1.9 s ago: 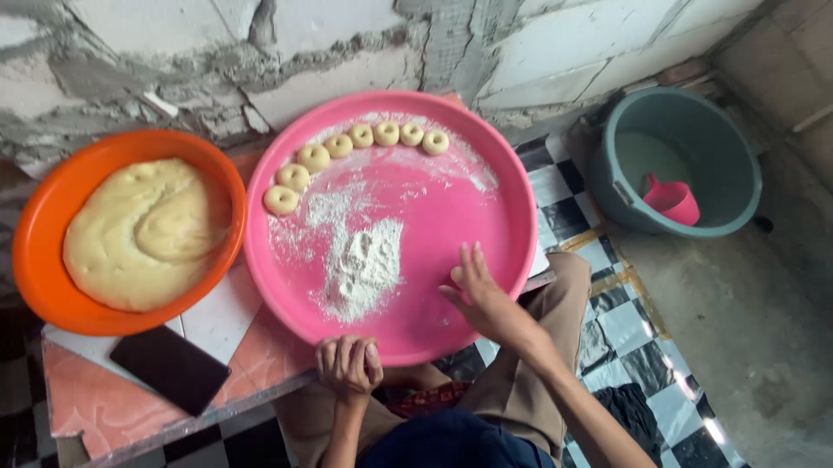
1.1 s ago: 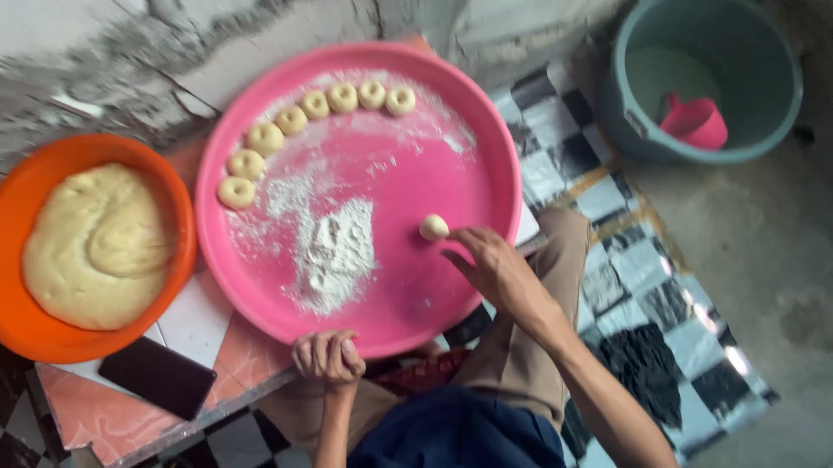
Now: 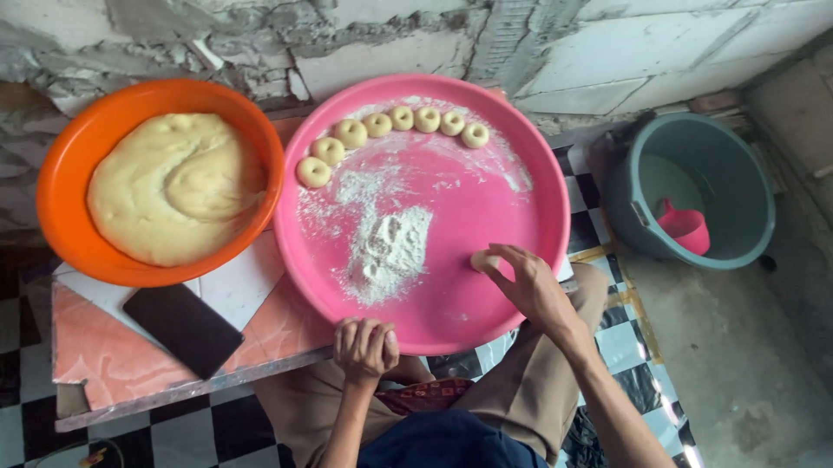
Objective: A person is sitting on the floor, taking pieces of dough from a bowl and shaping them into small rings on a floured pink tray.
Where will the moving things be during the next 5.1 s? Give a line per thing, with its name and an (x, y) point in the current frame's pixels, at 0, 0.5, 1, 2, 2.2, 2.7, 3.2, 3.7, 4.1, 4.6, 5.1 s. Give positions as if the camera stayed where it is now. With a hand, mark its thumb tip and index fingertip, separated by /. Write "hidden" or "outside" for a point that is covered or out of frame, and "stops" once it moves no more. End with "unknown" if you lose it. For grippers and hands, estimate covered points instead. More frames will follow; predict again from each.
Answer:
small dough ball: (484, 260) hidden hidden hidden hidden hidden hidden (469, 290) (502, 259) (500, 278) (481, 289)
left hand: (386, 329)/(387, 326) (387, 328)/(388, 324) (368, 336)/(366, 326) (376, 334)/(378, 331) stops
right hand: (484, 273)/(486, 249) (455, 272)/(477, 224) (484, 267)/(493, 230) (430, 242)/(435, 198) (446, 232)/(467, 189) (457, 240)/(485, 203) (437, 243)/(457, 206) (455, 301)/(445, 285) (517, 243)/(490, 238) (497, 247)/(504, 274) (490, 251)/(479, 256)

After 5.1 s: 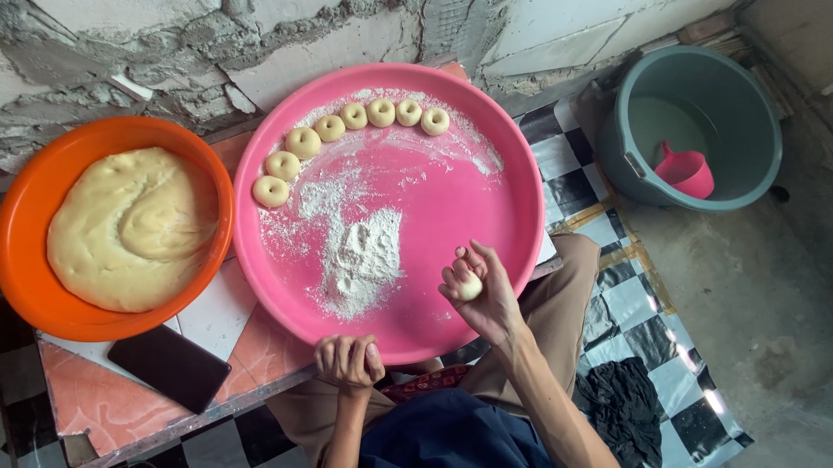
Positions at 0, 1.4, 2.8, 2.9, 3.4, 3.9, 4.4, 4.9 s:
small dough ball: (469, 286) (416, 335) (436, 332) (436, 330) (433, 325) (466, 333) (429, 357) (431, 370)
left hand: (368, 344)/(370, 341) (379, 290)/(416, 258) (403, 283)/(444, 262) (402, 282)/(442, 260) (398, 282)/(437, 259) (380, 315)/(416, 253) (380, 311)/(445, 282) (382, 322)/(453, 291)
right hand: (473, 244)/(461, 251) (476, 336)/(474, 304) (460, 358)/(451, 336) (465, 358)/(458, 337) (443, 361)/(436, 339) (476, 353)/(482, 300) (468, 387)/(470, 365) (455, 398)/(460, 368)

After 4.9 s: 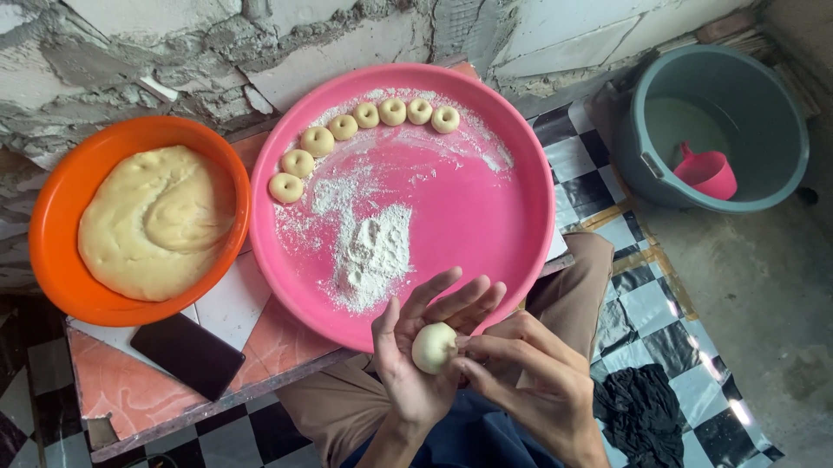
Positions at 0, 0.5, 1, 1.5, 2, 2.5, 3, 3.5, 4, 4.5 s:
left hand: (389, 302)/(456, 272) (405, 305)/(474, 272) (392, 288)/(468, 264) (378, 303)/(439, 253) (388, 300)/(448, 279) (382, 301)/(446, 282) (378, 300)/(430, 262) (381, 305)/(437, 270) (386, 313)/(442, 272) (392, 308)/(447, 273)
right hand: (457, 375)/(462, 346) (456, 368)/(459, 348) (455, 367)/(455, 345) (433, 379)/(436, 326) (461, 381)/(462, 356) (453, 375)/(452, 356) (442, 385)/(454, 331) (461, 382)/(464, 358) (452, 380)/(445, 352) (443, 377)/(443, 359)

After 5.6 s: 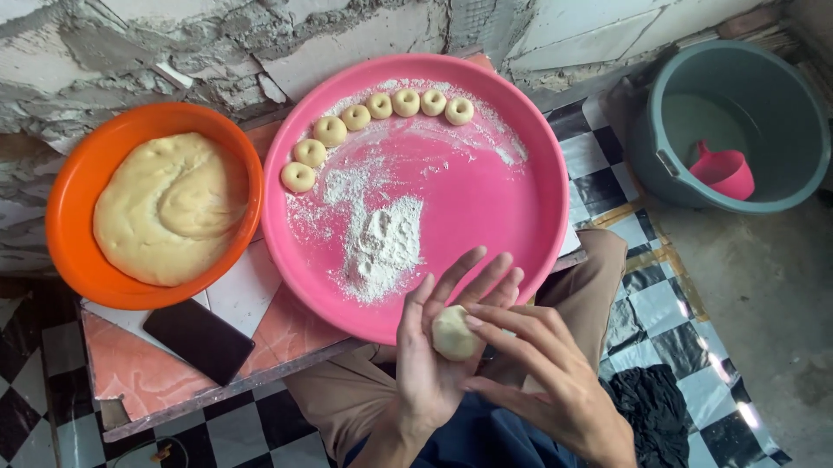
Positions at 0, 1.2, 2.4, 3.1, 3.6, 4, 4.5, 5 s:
small dough ball: (454, 333) hidden (468, 314) (457, 326) (450, 334) (444, 326) (449, 330) (453, 333)
left hand: (431, 282)/(480, 250) (443, 306)/(483, 255) (429, 273)/(477, 244) (426, 284)/(480, 258) (410, 272)/(463, 241) (401, 279)/(450, 243) (423, 280)/(472, 252) (448, 286)/(503, 264)
right hand: (469, 391)/(471, 322) (449, 358)/(423, 274) (473, 326)/(476, 287) (415, 361)/(395, 279) (507, 315)/(499, 283) (452, 361)/(446, 330) (450, 351)/(450, 330) (396, 421)/(353, 360)

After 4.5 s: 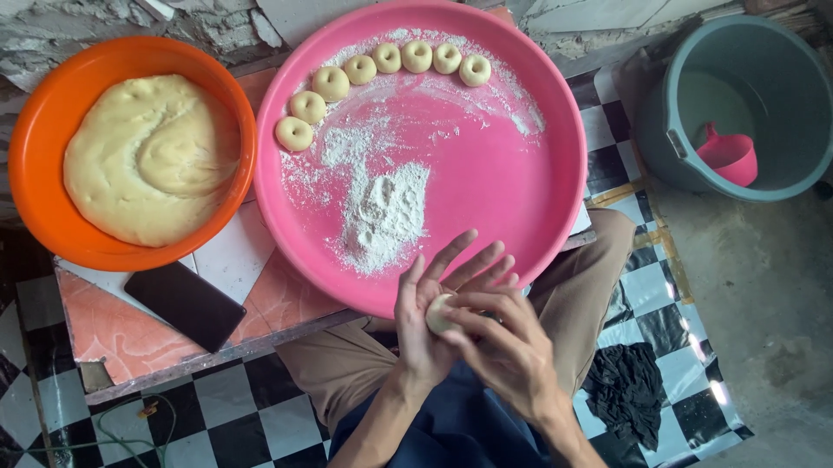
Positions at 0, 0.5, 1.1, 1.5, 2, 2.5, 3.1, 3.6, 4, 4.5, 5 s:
small dough ball: (444, 315) (448, 317) (453, 321) (440, 317) (441, 327) (442, 327) (440, 317) (446, 325) (453, 319) (455, 323) (484, 302)
left hand: (418, 260)/(473, 232) (443, 266)/(503, 245) (413, 257)/(468, 231) (385, 268)/(443, 230) (381, 281)/(450, 239) (387, 283)/(463, 242) (408, 279)/(462, 252) (413, 272)/(464, 256) (416, 265)/(475, 239) (422, 266)/(481, 242) (430, 343)/(454, 239)
right hand: (444, 337)/(446, 315) (385, 410)/(340, 346) (542, 317)/(537, 288) (470, 349)/(466, 331) (474, 350)/(478, 332) (455, 338)/(456, 323) (439, 353)/(450, 306) (461, 351)/(470, 329) (472, 356)/(474, 332) (466, 350)/(471, 331) (479, 336)/(493, 277)

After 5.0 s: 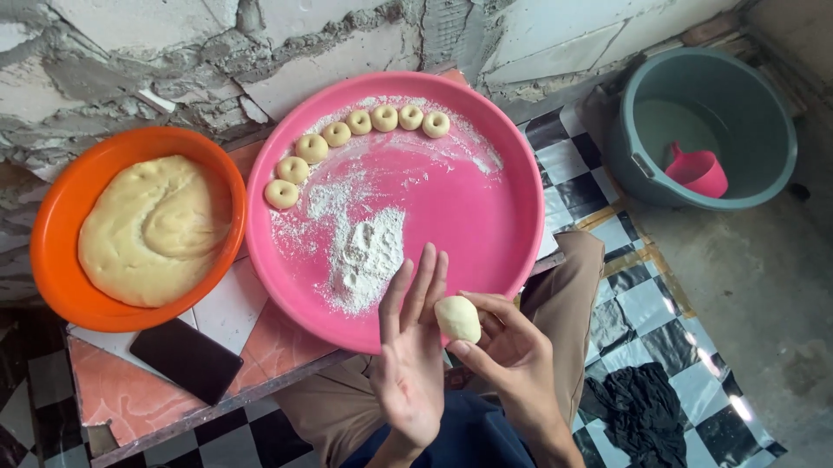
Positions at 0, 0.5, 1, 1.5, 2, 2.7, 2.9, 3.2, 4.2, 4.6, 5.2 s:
small dough ball: (457, 320) (431, 333) (424, 326) (429, 325) (435, 327) (437, 319) (457, 321) (462, 354) (465, 323) (438, 316) (429, 315)
left hand: (394, 351)/(410, 262) (402, 292)/(437, 291) (391, 295)/(430, 285) (390, 293)/(441, 270) (397, 296)/(447, 271) (406, 299)/(440, 263) (401, 318)/(433, 263) (424, 302)/(473, 262) (427, 280)/(467, 257) (403, 279)/(439, 253) (395, 283)/(433, 251)
right hand: (455, 352)/(462, 297) (452, 360)/(456, 326) (444, 350)/(438, 325) (442, 350)/(441, 322) (442, 352)/(442, 329) (451, 365)/(458, 312) (454, 351)/(465, 300) (464, 390)/(476, 328) (486, 351)/(491, 314) (454, 345)/(457, 325) (445, 342)/(444, 321)

